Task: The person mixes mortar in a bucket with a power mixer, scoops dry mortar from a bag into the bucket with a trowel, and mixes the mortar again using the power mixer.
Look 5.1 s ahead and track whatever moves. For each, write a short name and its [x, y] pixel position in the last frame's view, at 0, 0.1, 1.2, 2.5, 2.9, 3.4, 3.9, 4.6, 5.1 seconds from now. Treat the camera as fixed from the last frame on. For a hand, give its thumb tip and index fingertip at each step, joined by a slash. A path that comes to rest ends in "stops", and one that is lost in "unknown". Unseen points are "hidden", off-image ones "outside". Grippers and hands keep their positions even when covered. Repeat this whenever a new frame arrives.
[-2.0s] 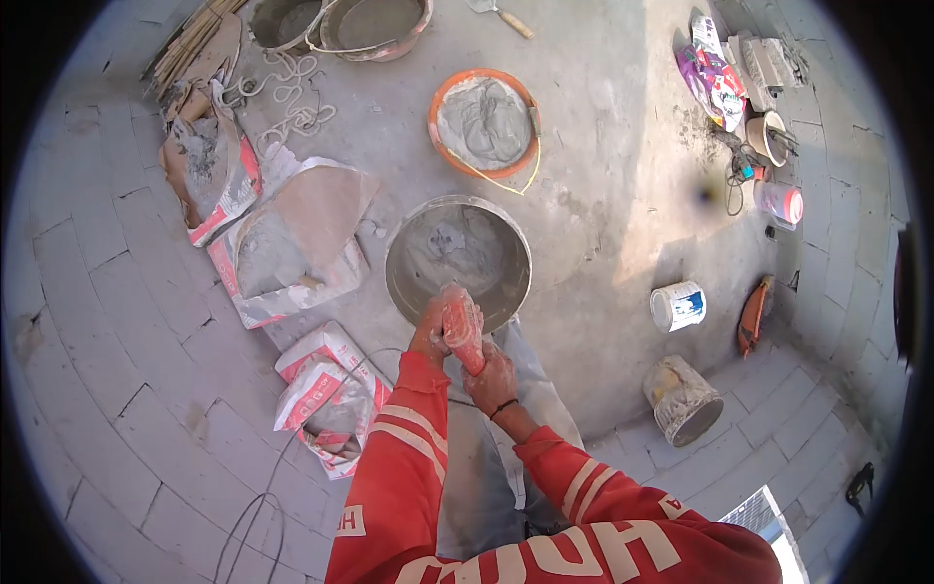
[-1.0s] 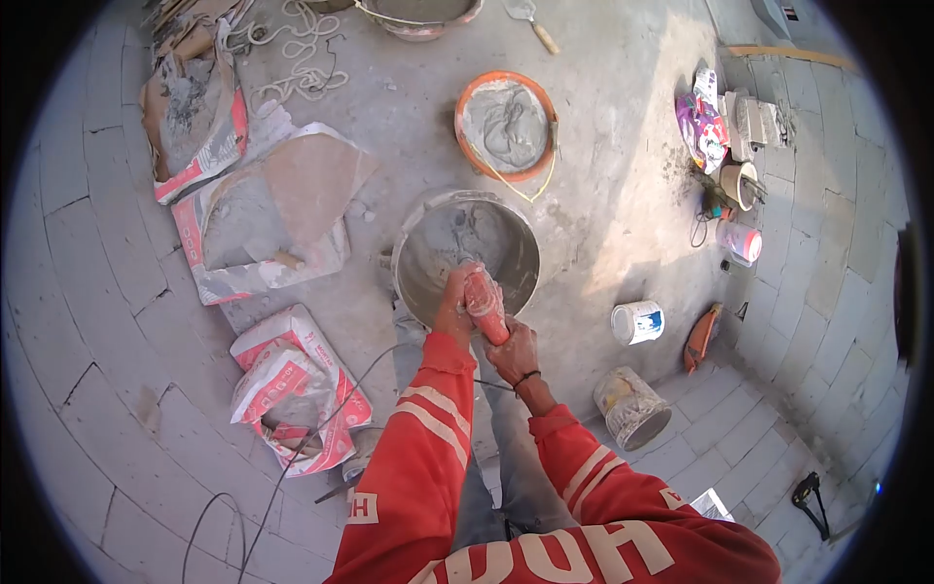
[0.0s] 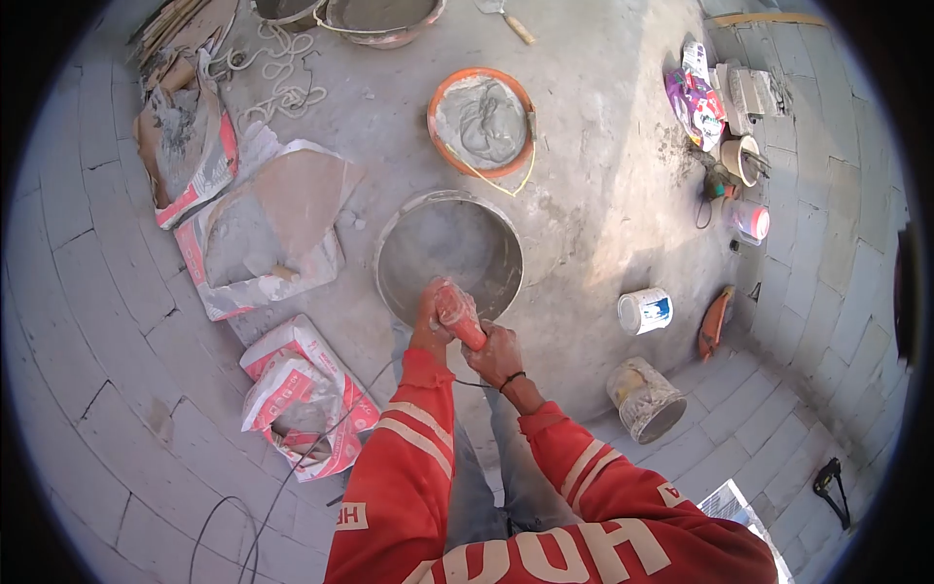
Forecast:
red power mixer with paddle: [457, 311] [450, 307] [469, 296] [477, 325] [462, 299] [494, 290] [494, 313] [462, 313] [475, 299]
left hand: [441, 279]/[454, 287] [436, 273]/[449, 281] [451, 265]/[465, 265] [468, 290]/[469, 300] [447, 264]/[458, 271] [484, 256]/[491, 260] [491, 279]/[491, 286] [456, 278]/[460, 283] [460, 265]/[468, 270]
right hand: [465, 342]/[475, 336] [461, 340]/[470, 334] [478, 331]/[485, 323] [482, 357]/[486, 351] [469, 331]/[474, 323] [493, 326]/[499, 320] [490, 346]/[495, 340] [465, 350]/[470, 341] [477, 336]/[484, 329]

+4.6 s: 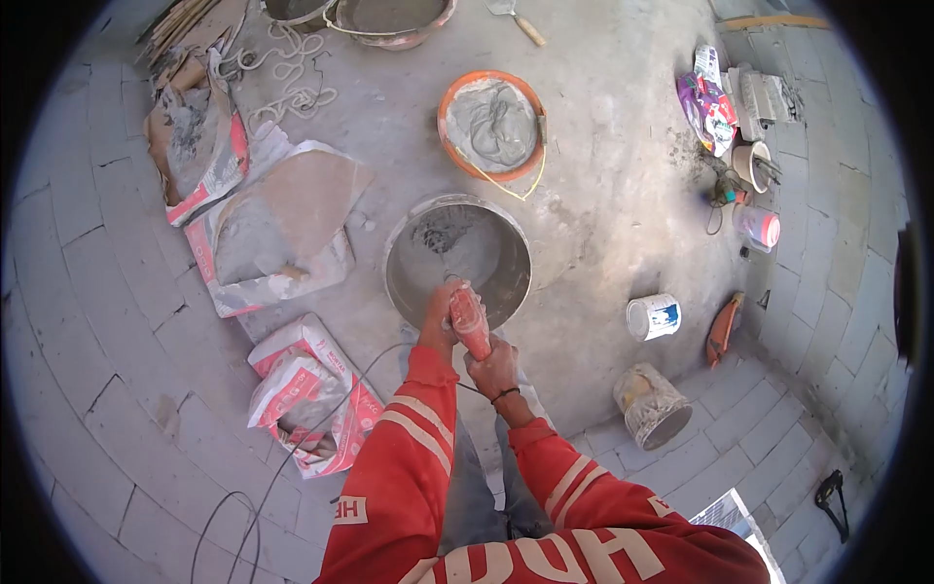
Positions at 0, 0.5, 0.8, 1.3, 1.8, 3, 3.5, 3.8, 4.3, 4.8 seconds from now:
red power mixer with paddle: [468, 317] [481, 304] [479, 308] [458, 301] [455, 314] [480, 307] [471, 313] [473, 311] [481, 316] [468, 298]
left hand: [464, 282]/[467, 287] [466, 270]/[475, 275] [468, 277]/[477, 281] [439, 269]/[454, 269] [448, 275]/[456, 284] [463, 272]/[474, 279] [465, 276]/[467, 283] [462, 274]/[472, 280] [467, 281]/[475, 288] [448, 265]/[463, 266]
right hand: [471, 354]/[476, 345] [482, 340]/[489, 334] [478, 345]/[485, 337] [463, 336]/[471, 326] [461, 350]/[466, 342] [482, 342]/[489, 336] [474, 349]/[478, 340] [475, 345]/[479, 337] [479, 349]/[486, 343] [472, 333]/[479, 328]

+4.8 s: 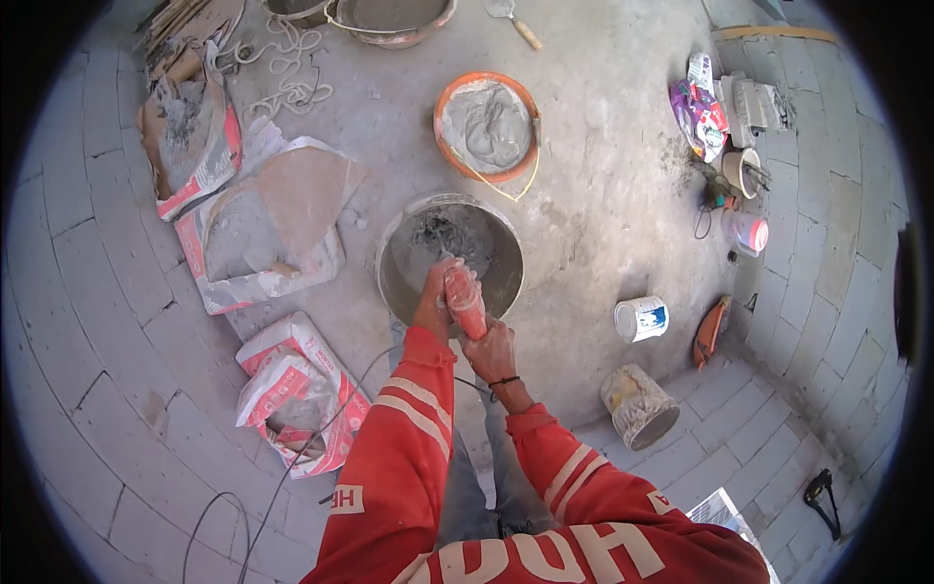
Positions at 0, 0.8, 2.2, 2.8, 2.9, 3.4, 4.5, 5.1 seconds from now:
left hand: [444, 263]/[459, 264] [439, 274]/[445, 283] [444, 268]/[457, 269] [453, 263]/[467, 264] [461, 264]/[473, 267] [460, 267]/[464, 276] [446, 258]/[463, 257] [444, 253]/[457, 257]
right hand: [466, 332]/[472, 326] [455, 347]/[463, 342] [467, 333]/[475, 330] [476, 332]/[480, 329] [478, 333]/[483, 329] [472, 341]/[478, 337] [467, 326]/[472, 321] [461, 325]/[466, 318]

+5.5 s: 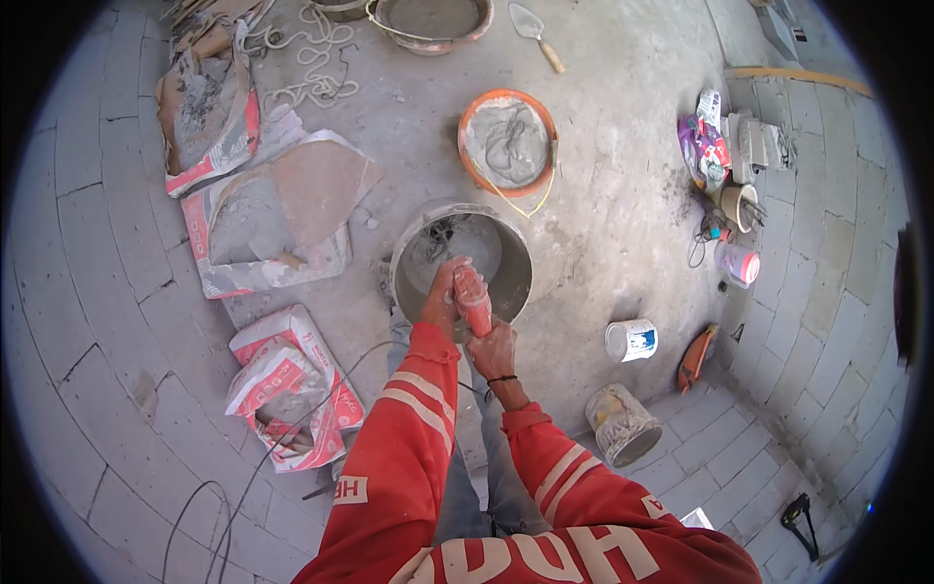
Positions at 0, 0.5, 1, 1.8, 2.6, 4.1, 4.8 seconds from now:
red power mixer with paddle: [470, 295] [463, 297] [463, 300] [471, 300] [478, 316] [482, 306] [465, 300]
left hand: [456, 260]/[468, 260] [452, 261]/[464, 264] [451, 262]/[460, 271] [460, 262]/[465, 274] [468, 282]/[478, 286] [469, 272]/[483, 275] [449, 272]/[461, 269]
right hand: [472, 328]/[476, 324] [465, 331]/[470, 327] [465, 334]/[470, 329] [471, 333]/[476, 329] [473, 347]/[480, 347] [479, 339]/[486, 336] [464, 334]/[470, 331]

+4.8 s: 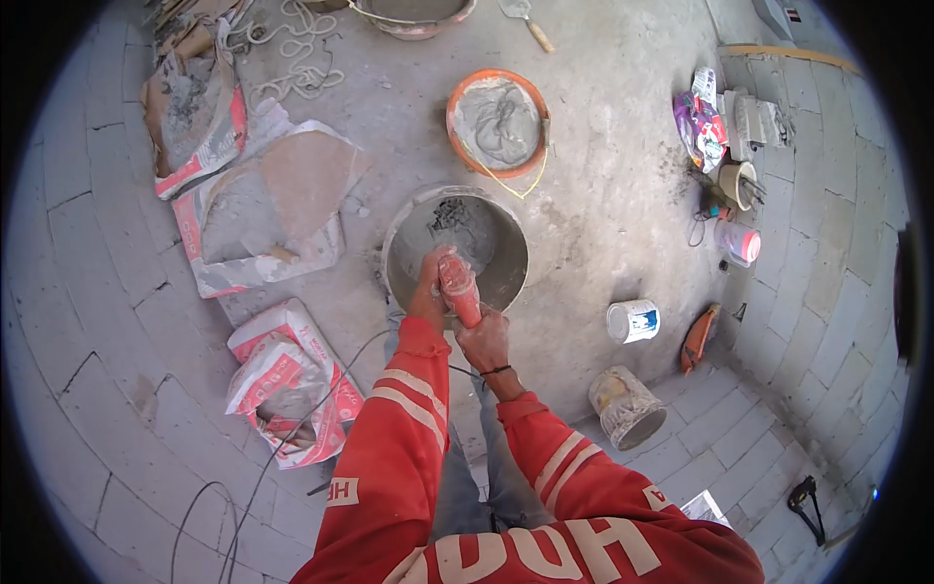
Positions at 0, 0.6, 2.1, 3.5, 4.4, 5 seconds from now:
red power mixer with paddle: [458, 285] [466, 311] [486, 290] [460, 296] [496, 297] [471, 289]
left hand: [439, 256]/[452, 253] [456, 273]/[463, 287] [480, 254]/[489, 261] [442, 261]/[454, 271] [480, 264]/[491, 266] [461, 252]/[471, 255]
right hand: [459, 320]/[465, 316] [467, 343]/[473, 340] [483, 325]/[489, 323] [462, 328]/[469, 328] [491, 332]/[496, 330] [468, 324]/[474, 321]

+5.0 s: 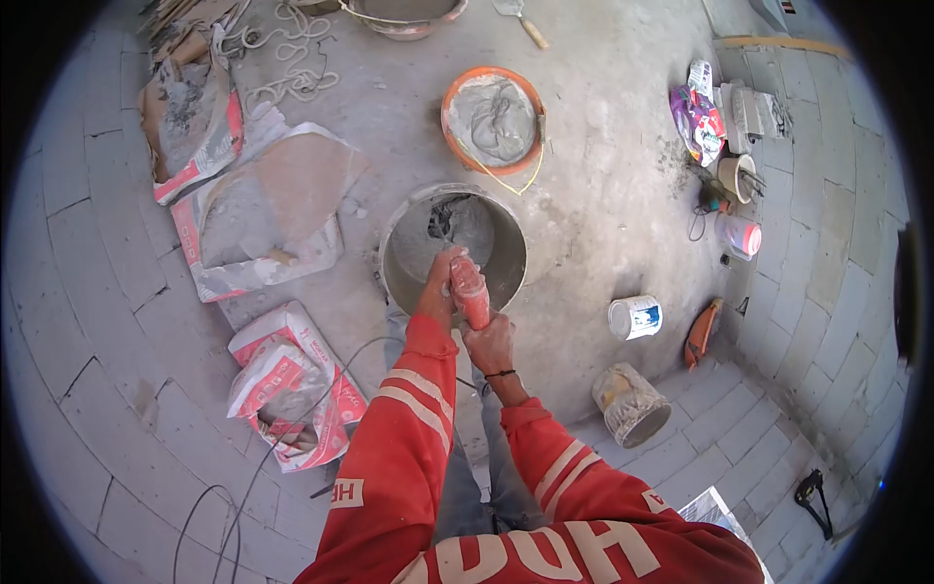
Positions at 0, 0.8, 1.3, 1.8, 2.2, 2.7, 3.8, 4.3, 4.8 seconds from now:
red power mixer with paddle: [468, 286] [470, 299] [469, 308] [486, 307] [477, 286] [457, 301] [474, 292] [483, 300] [488, 290]
left hand: [457, 249]/[468, 252] [452, 264]/[462, 267] [449, 274]/[460, 276] [472, 272]/[482, 275] [458, 252]/[473, 251] [439, 264]/[450, 273] [457, 261]/[464, 265] [475, 264]/[478, 277] [477, 251]/[487, 256]
right hand: [466, 321]/[473, 318] [467, 332]/[473, 331] [469, 342]/[474, 339] [484, 341]/[490, 339] [476, 322]/[480, 317] [460, 335]/[465, 331] [476, 327]/[480, 326] [484, 334]/[489, 330] [486, 326]/[490, 320]

